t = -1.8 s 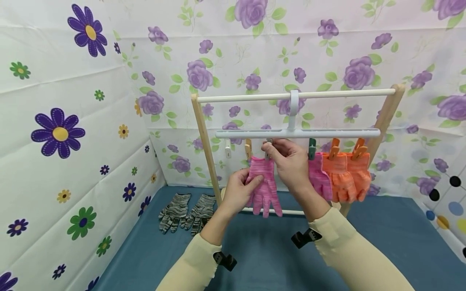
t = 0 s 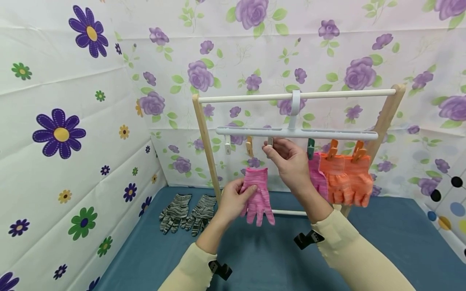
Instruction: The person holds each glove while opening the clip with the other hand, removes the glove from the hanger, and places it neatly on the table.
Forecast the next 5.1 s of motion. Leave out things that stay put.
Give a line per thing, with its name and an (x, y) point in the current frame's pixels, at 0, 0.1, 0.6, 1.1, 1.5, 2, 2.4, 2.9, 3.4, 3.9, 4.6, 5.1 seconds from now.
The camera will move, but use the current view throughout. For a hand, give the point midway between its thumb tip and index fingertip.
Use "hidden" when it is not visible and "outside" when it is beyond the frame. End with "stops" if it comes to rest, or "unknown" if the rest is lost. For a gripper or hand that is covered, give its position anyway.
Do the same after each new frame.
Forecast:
pink knit glove: (258, 195) (257, 195) (256, 196) (257, 198) (251, 200) (237, 202) (223, 204) (207, 206) (189, 210) (174, 225) (165, 243) (160, 247)
left hand: (254, 183) (253, 183) (252, 183) (250, 186) (244, 187) (231, 190) (218, 191) (200, 194) (181, 199) (169, 213) (163, 232) (155, 238)
right hand: (262, 144) (262, 144) (263, 144) (267, 149) (269, 156) (274, 170) (284, 181) (298, 192) (308, 201) (315, 208) (318, 211) (318, 211)

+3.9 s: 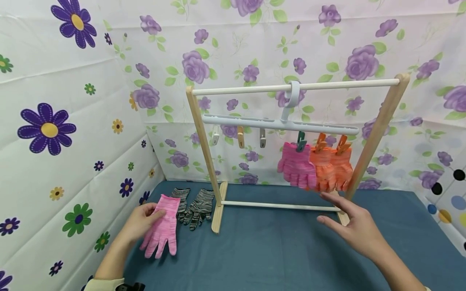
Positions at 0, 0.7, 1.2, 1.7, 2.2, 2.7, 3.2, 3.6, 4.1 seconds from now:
pink knit glove: (163, 226) (156, 244) (151, 247) stops
left hand: (166, 209) (161, 227) (153, 233) (154, 219) (166, 199) (189, 189) (212, 182) (232, 178) (252, 172)
right hand: (313, 203) (316, 206) (316, 206) (322, 204) (331, 199) (334, 195) (334, 189) (332, 183) (325, 174)

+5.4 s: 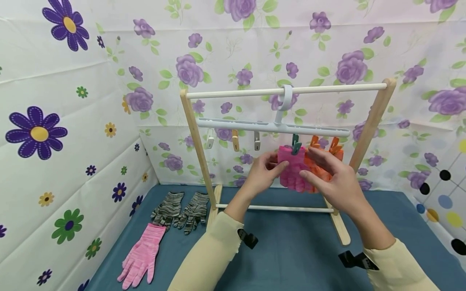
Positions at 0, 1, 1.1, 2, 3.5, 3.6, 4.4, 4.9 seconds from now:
pink knit glove: (293, 168) (291, 181) (291, 181) (290, 178) (278, 188) (276, 189) (264, 197) (251, 198)
left hand: (283, 160) (283, 168) (283, 168) (284, 169) (272, 180) (270, 180) (257, 188) (246, 189)
right hand: (299, 161) (291, 149) (290, 146) (288, 141) (289, 140) (289, 140) (293, 143) (298, 148)

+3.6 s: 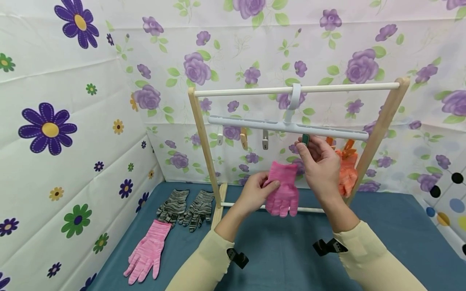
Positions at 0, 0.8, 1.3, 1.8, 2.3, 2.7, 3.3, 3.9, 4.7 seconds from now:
pink knit glove: (282, 189) (270, 197) (258, 198) (246, 198) (229, 201) (214, 207) (196, 222) (186, 239) (186, 256)
left hand: (276, 180) (263, 188) (251, 188) (240, 188) (223, 190) (208, 195) (194, 206) (186, 218) (185, 235)
right hand: (297, 140) (301, 143) (306, 148) (308, 159) (310, 172) (313, 181) (317, 193) (323, 203) (327, 209)

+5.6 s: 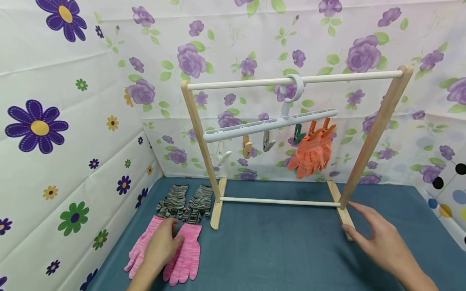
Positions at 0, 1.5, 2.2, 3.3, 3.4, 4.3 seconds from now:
orange knit glove: (305, 155) (305, 155) (305, 155) (305, 155) (305, 155) (313, 161)
left hand: (180, 226) (230, 191) (260, 175) (292, 151) (295, 149) (301, 155)
right hand: (339, 211) (354, 203) (352, 195) (336, 174) (335, 172) (328, 159)

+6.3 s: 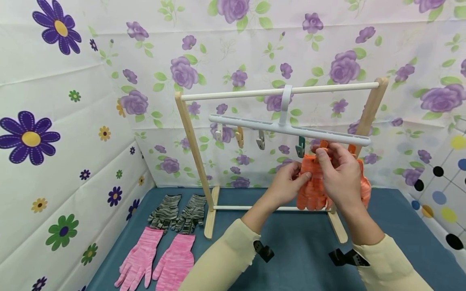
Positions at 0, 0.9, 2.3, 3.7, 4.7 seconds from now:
orange knit glove: (312, 184) (310, 184) (300, 190) (280, 194) (259, 200)
left hand: (306, 171) (304, 172) (293, 178) (273, 183) (252, 188)
right hand: (314, 145) (314, 143) (316, 142) (320, 152) (318, 174)

